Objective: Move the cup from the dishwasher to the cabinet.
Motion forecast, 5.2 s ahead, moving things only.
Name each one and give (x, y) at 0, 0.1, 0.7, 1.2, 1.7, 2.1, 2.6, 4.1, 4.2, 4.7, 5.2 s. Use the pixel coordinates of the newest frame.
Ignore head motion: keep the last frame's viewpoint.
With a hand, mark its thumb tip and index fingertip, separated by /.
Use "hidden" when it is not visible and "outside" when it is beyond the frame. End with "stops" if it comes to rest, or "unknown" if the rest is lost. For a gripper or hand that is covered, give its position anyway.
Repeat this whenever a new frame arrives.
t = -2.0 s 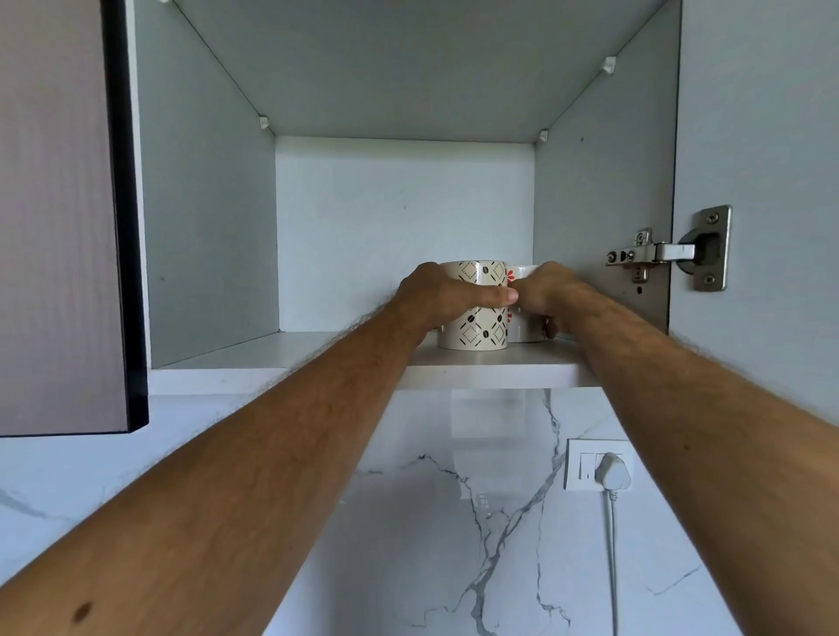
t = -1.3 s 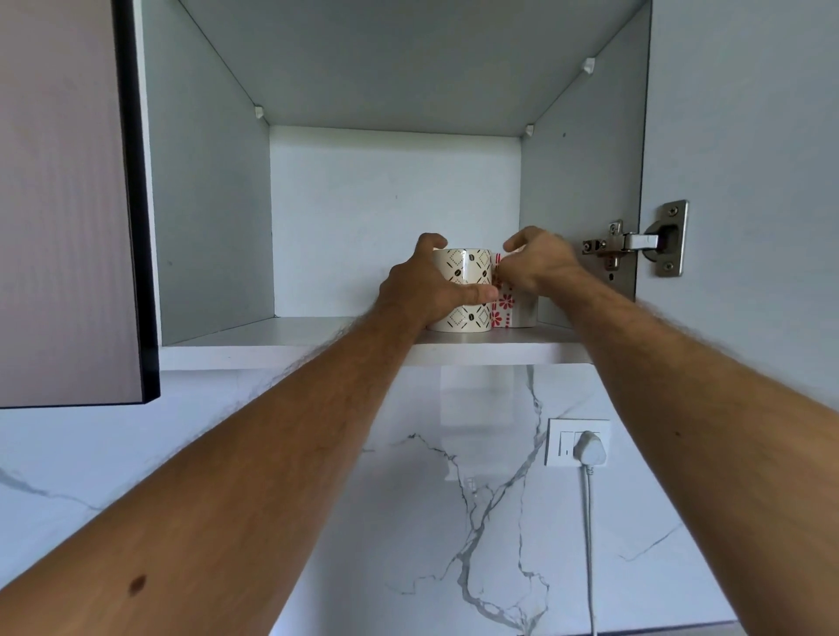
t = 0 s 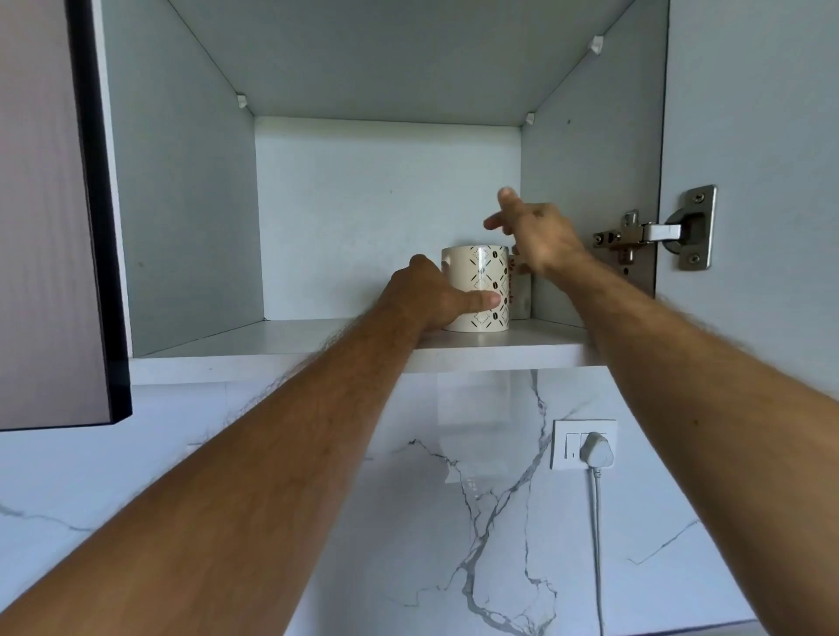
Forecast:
cream mug with diamond pattern: (477, 288) (478, 288) (520, 289) (527, 288) stops
left hand: (511, 297)/(441, 283) (508, 298)/(449, 289) (442, 308)/(442, 292) (443, 313)/(446, 289) (456, 316)/(456, 292) (454, 313)/(451, 293) (457, 318)/(454, 299) unknown
right hand: (498, 188)/(482, 222) (475, 193)/(464, 235) (503, 268)/(508, 250) (510, 270)/(514, 250) (515, 281)/(516, 244) (518, 277)/(518, 243) (509, 258)/(517, 255) unknown

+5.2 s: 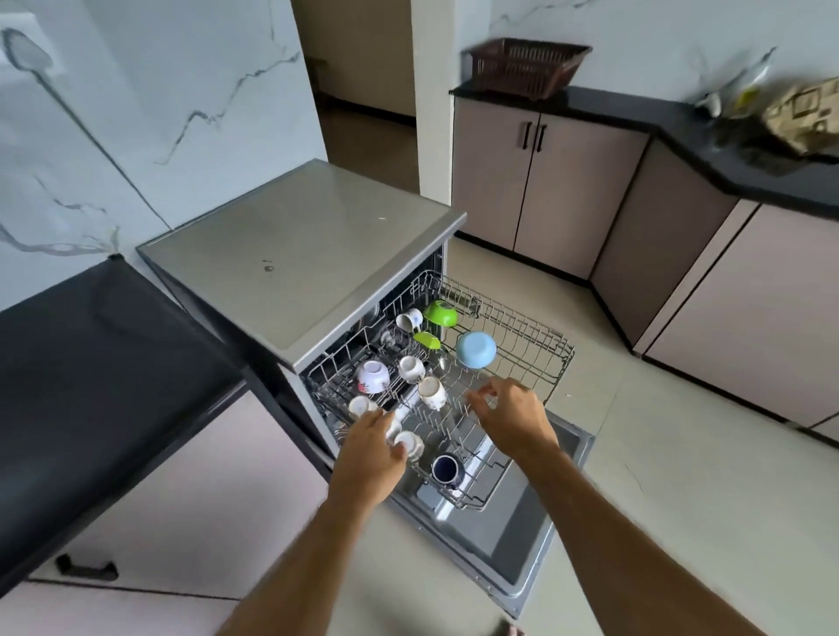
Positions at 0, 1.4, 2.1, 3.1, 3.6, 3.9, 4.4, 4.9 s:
white cup with brown patterned band: (412, 368) (412, 368) (411, 365) (416, 355) (313, 349) (39, 360) outside hidden
white cup with dark patterned band: (433, 392) (433, 392) (434, 383) (492, 348) (417, 294) (224, 263) outside outside
left hand: (404, 438)/(392, 405) (418, 377)/(397, 358) (427, 369)/(405, 356) (439, 369)/(422, 344) (351, 330)/(286, 324) (90, 317)/(5, 323) outside unknown
right hand: (468, 390)/(475, 397) (444, 404)/(436, 366) (425, 396)/(433, 370) (469, 368)/(493, 330) (389, 326)/(413, 275) (193, 308)/(223, 232) outside outside

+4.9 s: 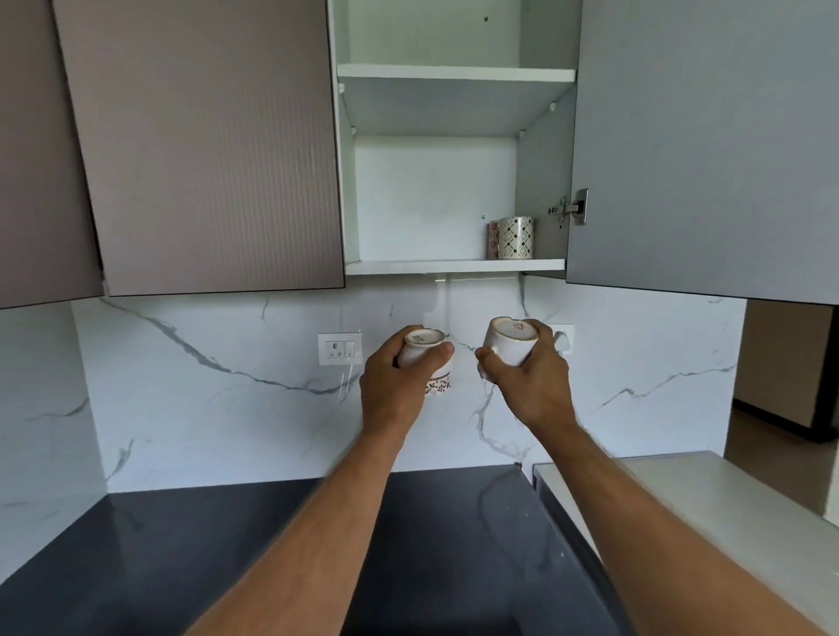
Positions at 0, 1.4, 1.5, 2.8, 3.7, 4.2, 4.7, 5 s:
white cup with brown patterned band: (426, 359) (468, 247) (468, 247) (468, 247) (473, 247) (482, 247) stops
white cup with dark patterned band: (509, 345) (467, 215) (467, 220) hidden hidden (465, 247) stops
left hand: (448, 344)/(436, 334) (484, 238)/(481, 241) (485, 238)/(482, 240) (478, 249)/(477, 248) (476, 256)/(459, 254) (457, 258)/(467, 250) (458, 252)/(458, 249) (452, 251)/(450, 246)
right hand: (483, 350)/(518, 323) (453, 219)/(470, 218) (457, 225)/(472, 225) (473, 240)/(477, 235) (468, 211)/(479, 216) (475, 240)/(478, 235) (479, 240)/(477, 236) (479, 227)/(479, 224)

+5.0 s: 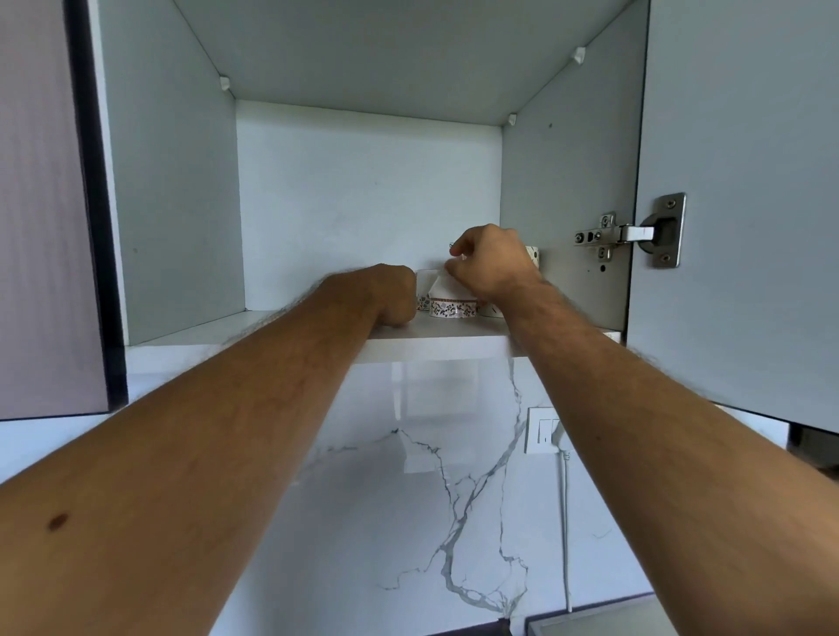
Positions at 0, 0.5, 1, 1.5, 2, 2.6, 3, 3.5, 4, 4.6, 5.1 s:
left hand: (402, 302)/(400, 291) (391, 309)/(389, 307) (392, 308)/(381, 299) (475, 449)/(478, 432) outside unknown
right hand: (451, 261)/(451, 255) (441, 286)/(465, 310) (483, 278)/(497, 320) (595, 453)/(655, 543) outside unknown

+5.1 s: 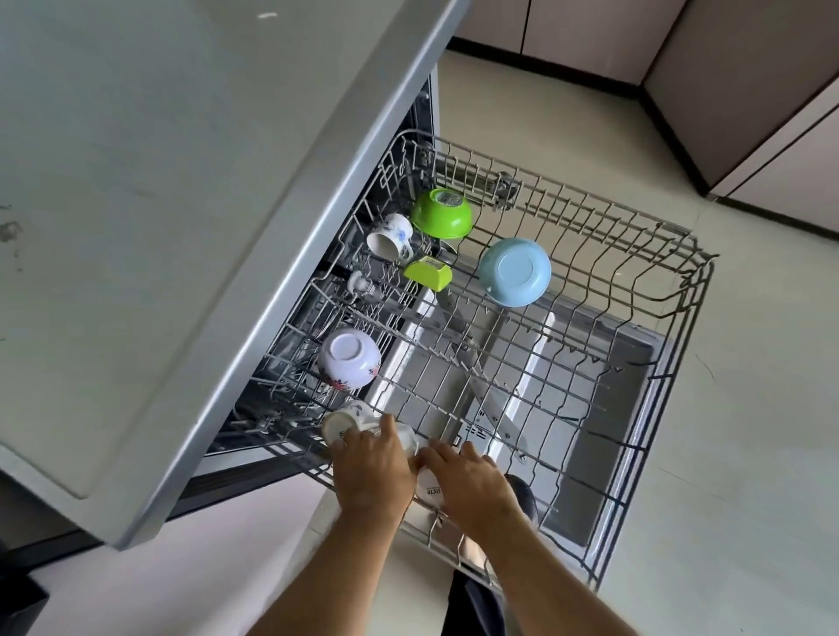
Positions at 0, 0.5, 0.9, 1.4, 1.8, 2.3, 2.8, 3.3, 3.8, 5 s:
white cup with orange flower: (400, 439) (394, 425) (426, 460) outside hidden hidden hidden hidden hidden hidden
small white printed cup: (431, 483) (464, 459) (544, 454) outside hidden hidden hidden hidden hidden hidden
left hand: (416, 447)/(387, 415) (422, 446)/(389, 408) (473, 507)/(426, 439) outside unknown
right hand: (440, 499)/(422, 459) (452, 479)/(457, 434) (508, 485)/(534, 431) outside/(753, 558) unknown

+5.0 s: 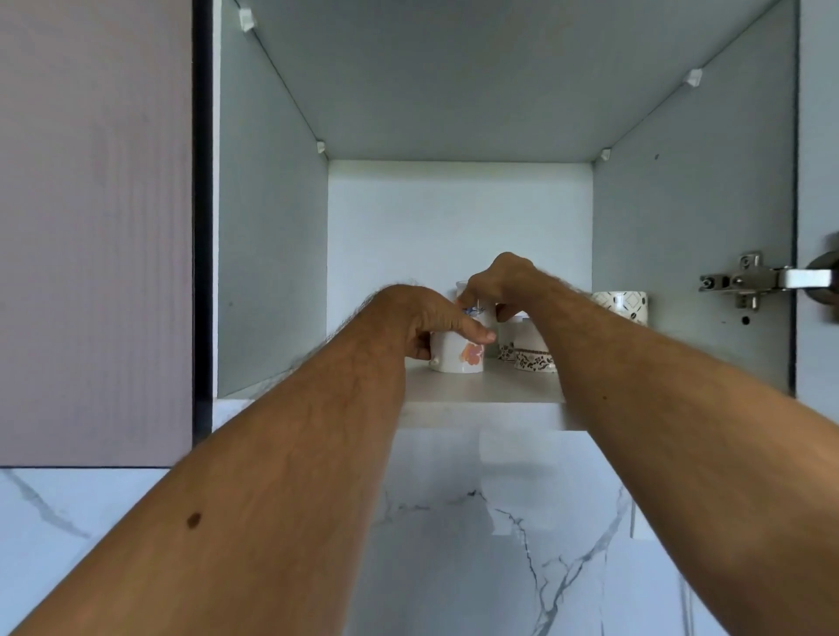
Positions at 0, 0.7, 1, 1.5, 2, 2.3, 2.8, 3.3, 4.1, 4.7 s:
white cup with orange flower: (458, 345) (461, 345) (460, 345) (460, 344) (475, 344) (482, 344) (487, 344) stops
small white printed cup: (477, 300) hidden hidden hidden hidden hidden (464, 341) stops
left hand: (491, 345)/(471, 340) (495, 350)/(467, 345) (497, 350)/(468, 346) (497, 342)/(465, 344) (485, 359)/(455, 345) (457, 363)/(446, 350) (437, 332)/(431, 338) (440, 340)/(425, 336) (430, 342)/(411, 346) outside/(513, 567)
right hand: (456, 309)/(480, 306) (477, 328)/(478, 331) (479, 325)/(474, 319) (486, 320)/(478, 312) (467, 303)/(477, 314) (467, 319)/(482, 318) (475, 321)/(488, 323) (471, 303)/(482, 308) (535, 319)/(552, 357) outside

